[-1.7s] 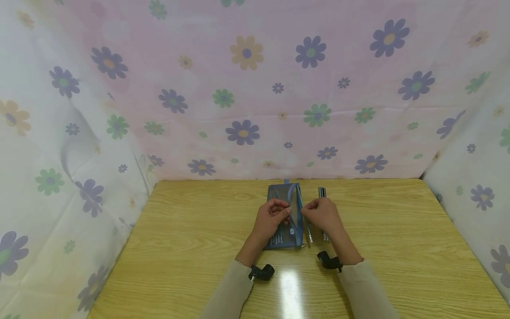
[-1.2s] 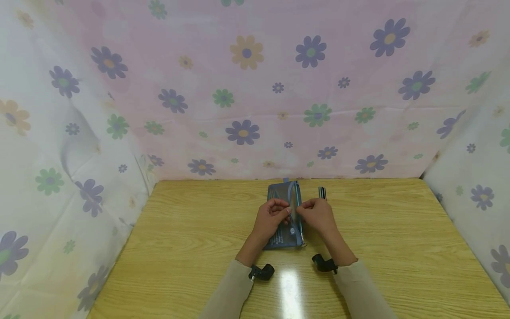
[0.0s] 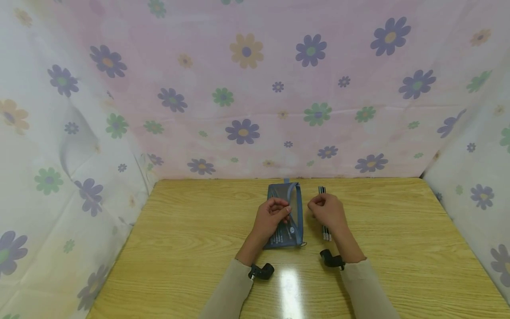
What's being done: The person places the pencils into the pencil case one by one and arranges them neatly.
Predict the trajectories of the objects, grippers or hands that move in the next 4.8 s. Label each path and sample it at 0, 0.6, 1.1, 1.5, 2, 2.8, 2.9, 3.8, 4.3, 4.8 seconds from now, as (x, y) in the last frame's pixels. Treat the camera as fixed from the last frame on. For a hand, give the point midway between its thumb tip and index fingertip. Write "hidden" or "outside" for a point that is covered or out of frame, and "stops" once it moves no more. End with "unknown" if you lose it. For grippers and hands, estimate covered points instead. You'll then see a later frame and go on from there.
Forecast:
black pencil: (328, 213) (328, 213) (328, 213) (328, 213) (329, 213) (330, 214) (330, 214) (319, 212) (310, 213) (305, 213)
right hand: (305, 204) (315, 204) (321, 207) (323, 210) (323, 214) (323, 214) (323, 214) (315, 213) (304, 212) (299, 211)

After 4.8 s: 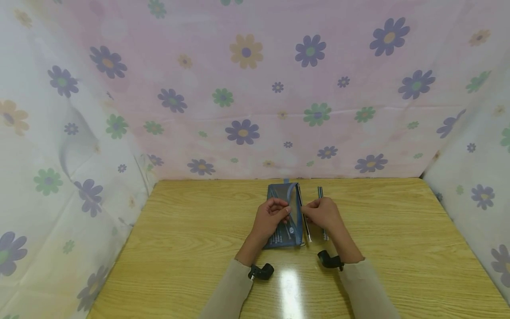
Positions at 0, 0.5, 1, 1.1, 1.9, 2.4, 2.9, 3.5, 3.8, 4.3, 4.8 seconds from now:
right hand: (299, 211) (295, 209) (294, 210) (293, 210) (293, 209) (301, 206) (311, 205) (319, 208) (320, 211) (320, 216) (322, 215)

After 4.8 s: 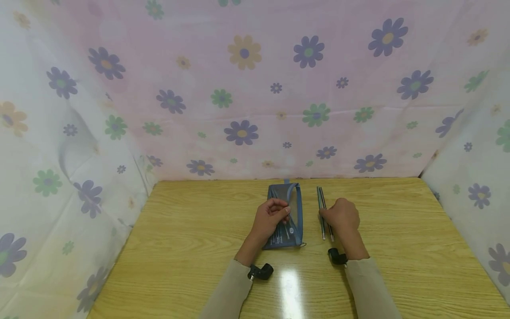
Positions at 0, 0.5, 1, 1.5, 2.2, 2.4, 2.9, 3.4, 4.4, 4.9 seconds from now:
black pencil: (327, 214) (327, 214) (327, 213) (323, 213) (317, 213) (315, 213) (311, 214) (304, 214) (296, 214) hidden
right hand: (321, 215) (320, 215) (321, 215) (316, 218) (311, 217) (309, 217) (303, 216) (298, 213) (292, 213) (292, 213)

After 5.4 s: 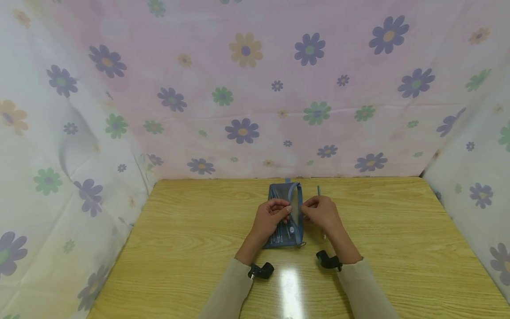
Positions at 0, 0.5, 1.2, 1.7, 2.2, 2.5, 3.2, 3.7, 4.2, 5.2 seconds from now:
green pencil: (322, 213) (322, 213) (322, 213) (322, 213) (321, 212) (321, 212) (321, 211) (318, 211) (316, 212) (309, 213)
right hand: (298, 209) (305, 206) (315, 207) (316, 213) (315, 217) (316, 217) (316, 216) (314, 216) (310, 215) (303, 216)

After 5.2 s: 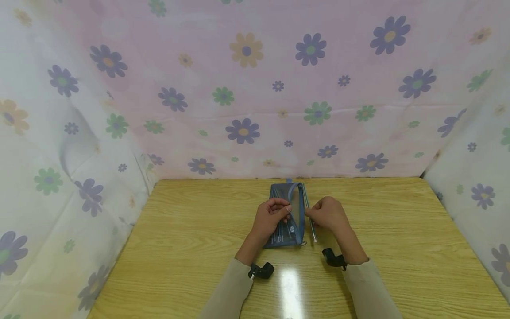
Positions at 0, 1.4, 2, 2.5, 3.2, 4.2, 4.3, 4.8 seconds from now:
green pencil: (310, 214) (299, 214) (297, 213) hidden hidden hidden hidden hidden
right hand: (303, 216) (294, 215) (292, 213) (292, 211) (300, 208) (308, 208) stops

